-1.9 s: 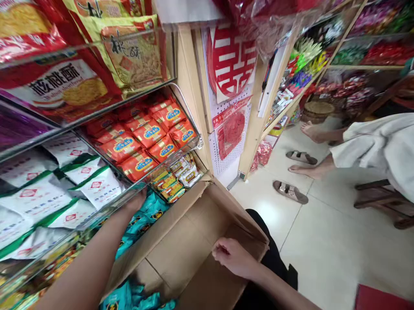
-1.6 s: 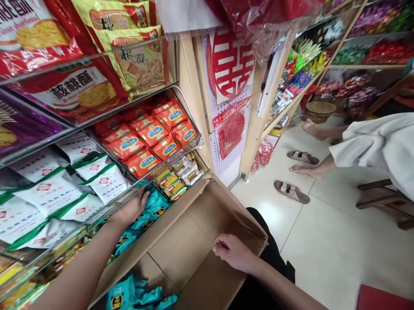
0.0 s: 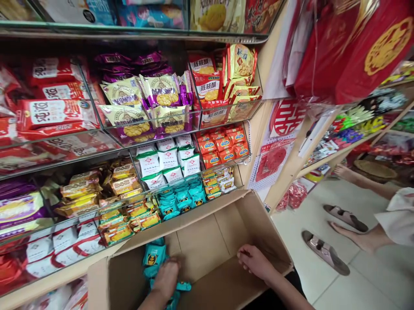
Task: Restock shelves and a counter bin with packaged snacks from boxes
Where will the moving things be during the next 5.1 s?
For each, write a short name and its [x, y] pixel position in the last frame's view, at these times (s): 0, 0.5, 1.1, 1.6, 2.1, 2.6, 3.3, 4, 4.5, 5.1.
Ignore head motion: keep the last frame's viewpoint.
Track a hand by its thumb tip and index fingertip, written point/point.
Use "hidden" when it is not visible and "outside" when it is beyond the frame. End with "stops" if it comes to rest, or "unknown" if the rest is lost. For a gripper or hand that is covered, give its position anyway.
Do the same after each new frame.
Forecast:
teal snack packet: [182, 286] [217, 255] [218, 255] [212, 258] [216, 247] [217, 244] [184, 190] hidden hidden hidden
left hand: [179, 270]/[185, 272] [207, 248]/[207, 245] [206, 242]/[208, 248] [207, 241]/[212, 239] [215, 251]/[206, 231] [218, 254]/[214, 243] [187, 186]/[188, 186] unknown
right hand: [239, 254]/[241, 260] [222, 238]/[223, 251] [231, 233]/[231, 248] [218, 271]/[227, 274] [223, 252]/[222, 249] [220, 251]/[217, 249] [236, 252]/[235, 258] stops

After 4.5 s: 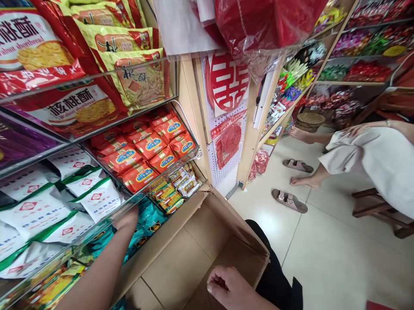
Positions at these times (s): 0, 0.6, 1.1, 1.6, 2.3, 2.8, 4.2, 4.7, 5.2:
teal snack packet: hidden hidden outside outside outside outside [110, 257] hidden hidden
left hand: [142, 193]/[140, 192] [147, 207]/[144, 199] outside outside/[173, 296] outside outside [104, 269]/[100, 262] unknown
right hand: [210, 284]/[209, 291] [211, 284]/[210, 291] [211, 295]/[212, 301] outside/[188, 303] [173, 293]/[188, 306] outside [194, 309]/outside [212, 299]/[208, 305] [212, 303]/[212, 308]

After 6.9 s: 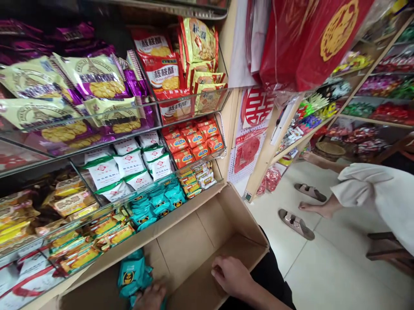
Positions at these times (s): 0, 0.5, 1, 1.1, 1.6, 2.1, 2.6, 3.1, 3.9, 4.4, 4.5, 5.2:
teal snack packet: hidden hidden [190, 263] [189, 256] [189, 255] [187, 258] [192, 259] [183, 206] hidden hidden hidden hidden
right hand: [217, 271]/[215, 273] [216, 275]/[211, 272] [188, 249]/[197, 258] [193, 238]/[200, 249] [198, 235]/[202, 251] [189, 291]/[186, 266] [195, 262]/[197, 252] [182, 218]/[181, 206] [151, 202]/[156, 198] [145, 202]/[149, 195] [143, 202]/[148, 194] [142, 206]/[148, 196]

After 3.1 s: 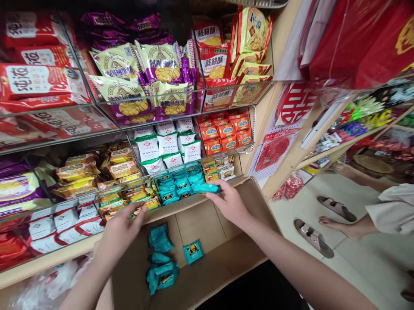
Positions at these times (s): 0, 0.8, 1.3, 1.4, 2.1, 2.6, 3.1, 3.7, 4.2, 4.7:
teal snack packet: [193, 251] [193, 251] [193, 251] [193, 251] [193, 251] [186, 258] [190, 259] [199, 241] [195, 240] [194, 237]
left hand: [149, 212]/[148, 207] [134, 213]/[136, 218] [135, 213]/[135, 219] [135, 212]/[135, 219] [134, 213]/[135, 220] [133, 213]/[134, 220] [130, 214]/[133, 215] [189, 235]/[185, 236] [178, 235]/[179, 247] [178, 226]/[177, 238]
right hand: [208, 196]/[207, 186] [175, 181]/[179, 179] [170, 180]/[173, 175] [168, 180]/[172, 174] [168, 182]/[172, 175] [181, 270]/[179, 261] [181, 266]/[189, 254] [196, 224]/[200, 235] [203, 224]/[207, 237] [202, 223]/[201, 229]

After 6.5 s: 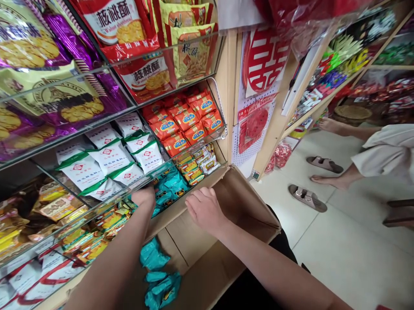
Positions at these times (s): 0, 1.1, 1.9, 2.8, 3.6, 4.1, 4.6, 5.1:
teal snack packet: hidden hidden hidden hidden [154, 282] [159, 292] [176, 270] [173, 269]
right hand: [187, 204]/[189, 205] [187, 204]/[189, 204] [187, 205]/[188, 206] [189, 208]/[189, 210] [189, 211]/[190, 212] [183, 258]/[179, 246] [181, 246]/[189, 259] [177, 260]/[180, 259]

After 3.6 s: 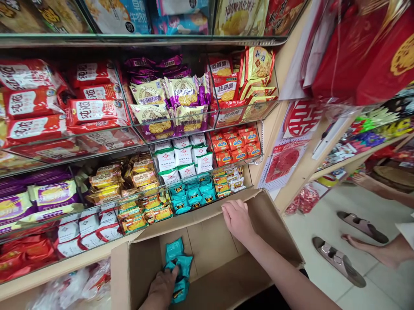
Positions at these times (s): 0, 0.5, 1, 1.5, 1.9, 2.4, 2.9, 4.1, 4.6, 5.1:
teal snack packet: [171, 269] [186, 269] [210, 249] [208, 248] [205, 257] [202, 197] [186, 193] hidden hidden hidden
left hand: [179, 285]/[178, 272] [192, 272]/[186, 275] [205, 237]/[206, 245] [196, 236]/[200, 245] [195, 235]/[195, 251] [147, 220]/[147, 226] [145, 224]/[147, 229] stops
right hand: [225, 209]/[224, 211] [217, 242]/[215, 231] [217, 232]/[220, 245] [213, 241]/[212, 243] [204, 277]/[206, 263] [204, 206]/[206, 199] [185, 193]/[190, 194] [181, 192]/[185, 191] [184, 193]/[186, 188] [195, 233]/[195, 234]

